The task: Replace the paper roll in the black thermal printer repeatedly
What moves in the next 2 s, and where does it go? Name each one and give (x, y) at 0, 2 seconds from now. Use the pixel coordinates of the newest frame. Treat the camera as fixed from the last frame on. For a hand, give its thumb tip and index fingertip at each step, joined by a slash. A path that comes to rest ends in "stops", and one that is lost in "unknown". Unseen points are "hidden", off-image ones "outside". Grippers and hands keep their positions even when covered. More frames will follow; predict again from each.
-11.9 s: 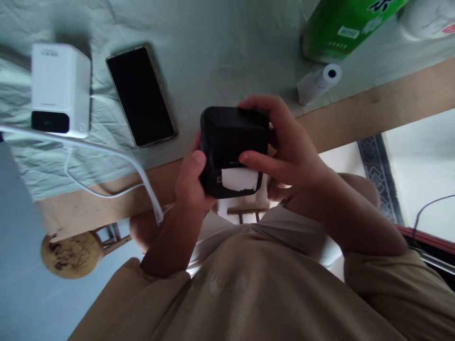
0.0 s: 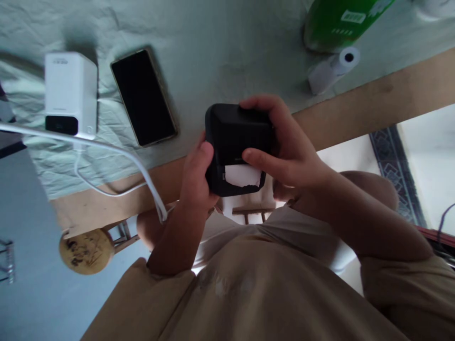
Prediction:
left hand: (204, 132)/(217, 135) (213, 139)/(221, 135)
right hand: (242, 158)/(237, 108) (314, 113)/(319, 65)

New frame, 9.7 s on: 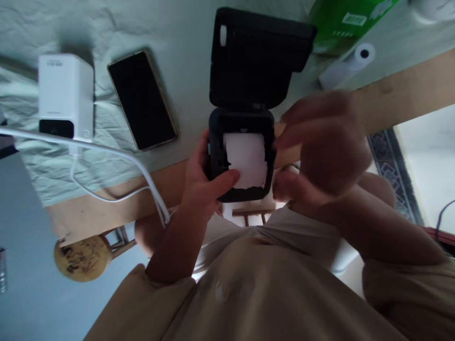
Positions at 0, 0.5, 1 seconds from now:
right hand: (269, 176)/(269, 143) (267, 156)/(257, 106) (250, 165)/(243, 117)

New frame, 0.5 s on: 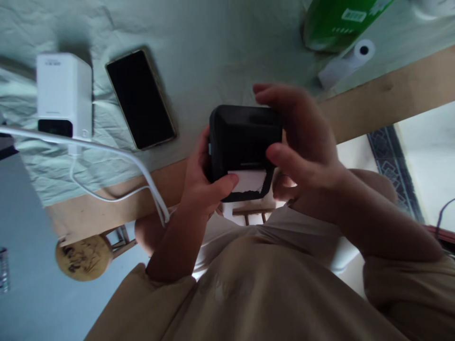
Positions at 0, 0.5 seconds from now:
right hand: (266, 154)/(256, 104) (249, 164)/(241, 115)

